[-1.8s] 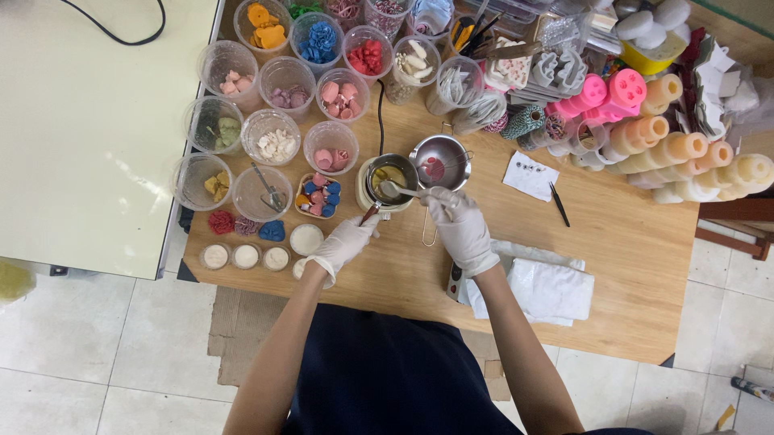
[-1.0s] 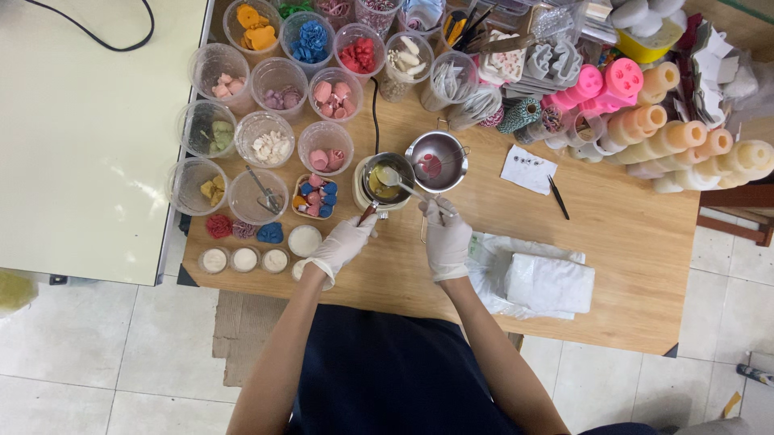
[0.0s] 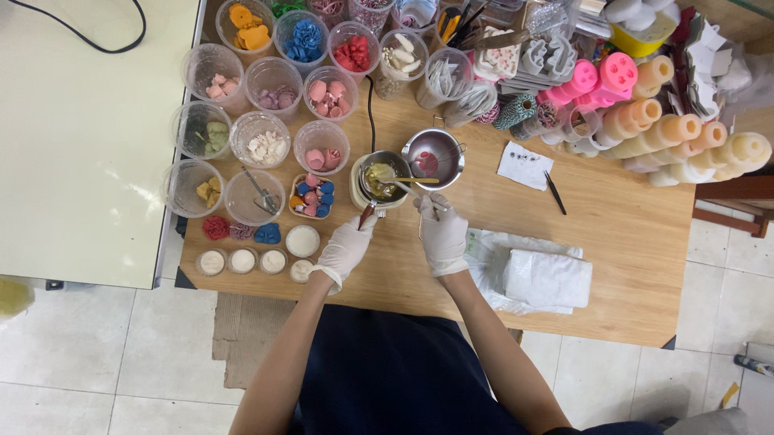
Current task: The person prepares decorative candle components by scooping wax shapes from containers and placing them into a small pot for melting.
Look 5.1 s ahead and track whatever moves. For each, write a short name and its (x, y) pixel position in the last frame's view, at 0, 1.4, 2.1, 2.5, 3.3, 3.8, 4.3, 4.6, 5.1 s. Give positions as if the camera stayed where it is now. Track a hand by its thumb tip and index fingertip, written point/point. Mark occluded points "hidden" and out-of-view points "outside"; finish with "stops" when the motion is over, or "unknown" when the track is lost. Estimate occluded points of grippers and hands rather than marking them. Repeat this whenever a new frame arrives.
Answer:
white plastic spoon: (410, 191) (417, 198) (425, 203) (425, 203) (421, 202) (420, 197) (421, 196) (425, 204) (428, 202)
left hand: (375, 217)/(370, 228) (375, 217)/(367, 224) (380, 227)/(367, 224) (383, 229)/(371, 230) (384, 227)/(373, 232) (381, 226)/(373, 231) (384, 232)/(360, 238) (417, 166)/(415, 160) (416, 170)/(412, 163)
right hand: (425, 199)/(426, 195) (455, 198)/(445, 200) (449, 210)/(447, 207) (450, 209)/(448, 205) (451, 209)/(447, 206) (450, 198)/(447, 195) (432, 203)/(436, 198) (424, 212)/(429, 205) (426, 209)/(428, 202)

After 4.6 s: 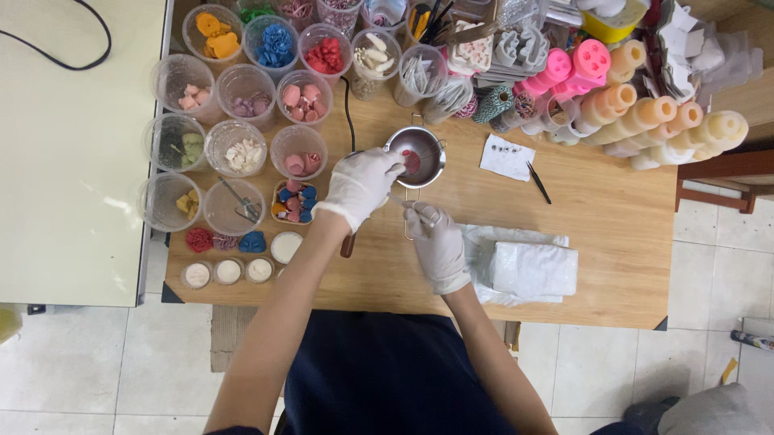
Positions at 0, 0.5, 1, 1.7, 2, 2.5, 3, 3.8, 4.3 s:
white plastic spoon: (409, 204) (412, 202) (399, 188) (399, 182) (400, 184) (399, 184) (396, 182) (387, 199) (384, 200)
thin yellow-coated stirring stick: (381, 191) (374, 185) (368, 180) (360, 177) (358, 180) (352, 179) (348, 191) (342, 196) (353, 197)
left hand: (398, 166)/(396, 160) (399, 170)/(395, 163) (354, 174)/(347, 167) (347, 180)/(345, 175) (343, 184)/(340, 180) (349, 185)/(346, 181) (347, 207)/(351, 199) (339, 206)/(340, 195) (350, 206)/(350, 194)
right hand: (408, 212)/(413, 205) (410, 209)/(411, 201) (411, 185)/(409, 183) (418, 179)/(418, 175) (422, 183)/(419, 179) (421, 185)/(419, 180) (419, 186)/(415, 181) (402, 226)/(386, 210) (401, 231)/(384, 216)

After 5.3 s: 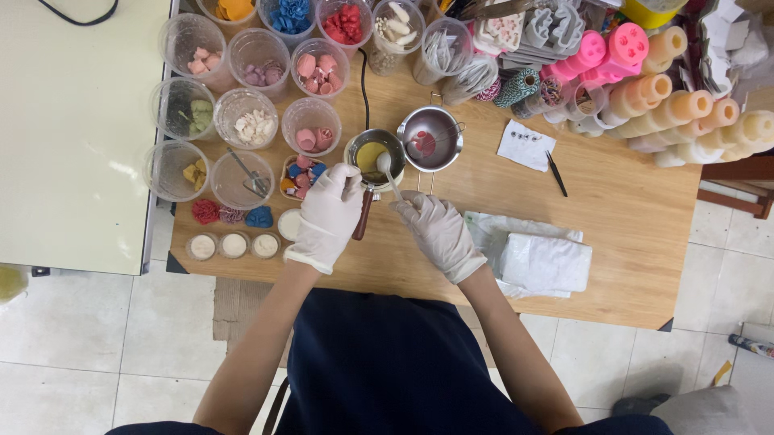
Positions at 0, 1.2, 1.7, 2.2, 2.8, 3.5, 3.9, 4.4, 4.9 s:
thin yellow-coated stirring stick: (366, 176) (362, 181) (362, 181) (366, 182) (366, 174) (364, 172) (364, 175) (367, 170) (364, 159)
left hand: (357, 182)/(353, 175) (348, 190)/(352, 183) (343, 187)/(343, 184) (354, 174)/(352, 174) (354, 183)/(353, 179) (350, 177)/(350, 172) (351, 180)/(352, 173) (354, 173)/(355, 167) (351, 165)/(351, 162)

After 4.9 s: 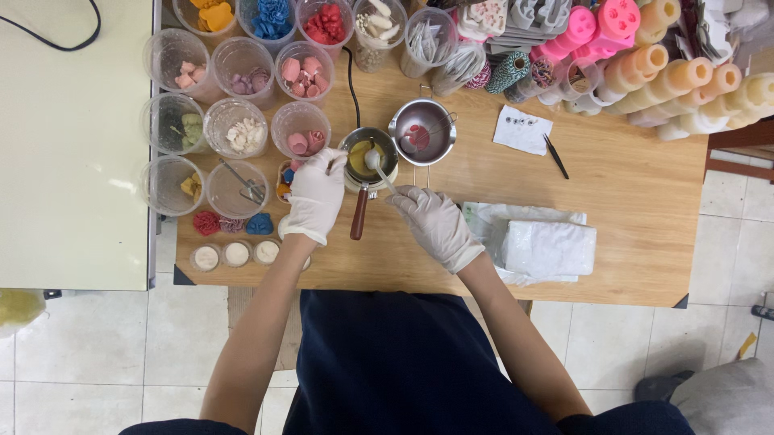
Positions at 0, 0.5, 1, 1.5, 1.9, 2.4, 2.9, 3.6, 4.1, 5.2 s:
white plastic spoon: (387, 181) (388, 182) (388, 181) (388, 181) (388, 181) (388, 181) (388, 181) (391, 179) (391, 178) (392, 157)
thin yellow-coated stirring stick: (356, 152) (357, 173) (355, 176) (353, 178) (354, 178) (360, 180) (365, 179) (368, 179) (368, 181) hidden
left hand: (343, 160)/(343, 156) (343, 174)/(340, 173) (340, 179)/(337, 182) (339, 177)/(338, 180) (347, 184)/(345, 180) (346, 181)/(341, 179) (348, 185)/(354, 170) (347, 190)/(359, 170) (342, 189)/(354, 172) (350, 175)/(341, 176)
right hand: (401, 211)/(392, 198) (401, 213)/(393, 200) (400, 212)/(393, 200) (402, 214)/(392, 199) (400, 213)/(392, 198) (402, 214)/(393, 200) (402, 214)/(392, 200) (409, 211)/(395, 197) (409, 211)/(396, 197) (413, 166)/(408, 158)

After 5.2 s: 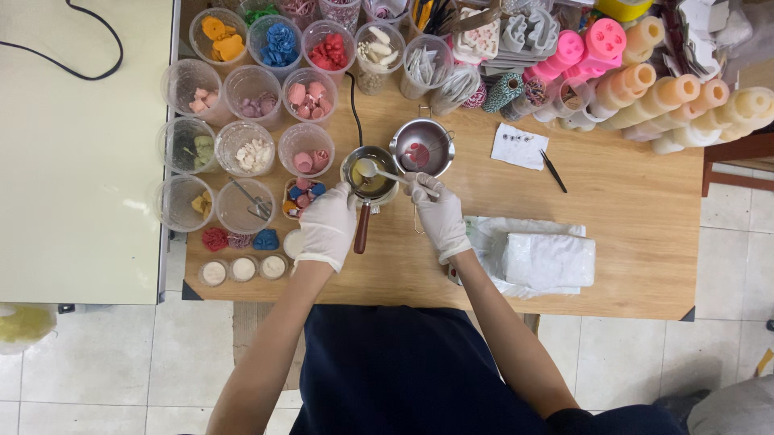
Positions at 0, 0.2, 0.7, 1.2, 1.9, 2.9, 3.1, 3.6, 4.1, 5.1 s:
white plastic spoon: (394, 178) (395, 178) (398, 175) (415, 177) (421, 176) stops
left hand: (354, 195)/(346, 196) (362, 201)/(351, 202) (361, 199)/(367, 206) (361, 200)/(358, 203) (372, 211)/(364, 210) (376, 208)/(369, 209) (377, 206)/(369, 209) (376, 203)/(368, 208) stops
right hand: (414, 186)/(409, 178) (404, 187)/(403, 176) (410, 183)/(406, 176) (432, 171)/(425, 172) (431, 173)/(431, 172) stops

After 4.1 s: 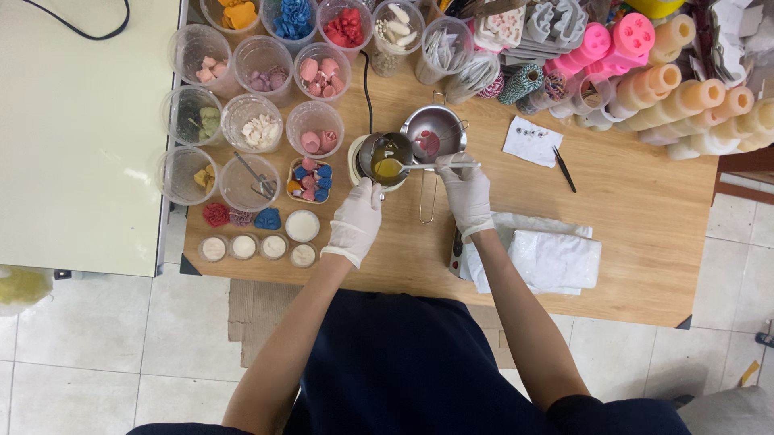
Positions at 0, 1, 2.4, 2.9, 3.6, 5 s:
white plastic spoon: (429, 166) (430, 166) (435, 151) (430, 138) (415, 139) (421, 152)
right hand: (439, 164)/(440, 164) (441, 161)/(440, 162) (446, 139)/(448, 142) (439, 123)/(439, 129) (424, 125)/(430, 120) (431, 142)/(435, 140)

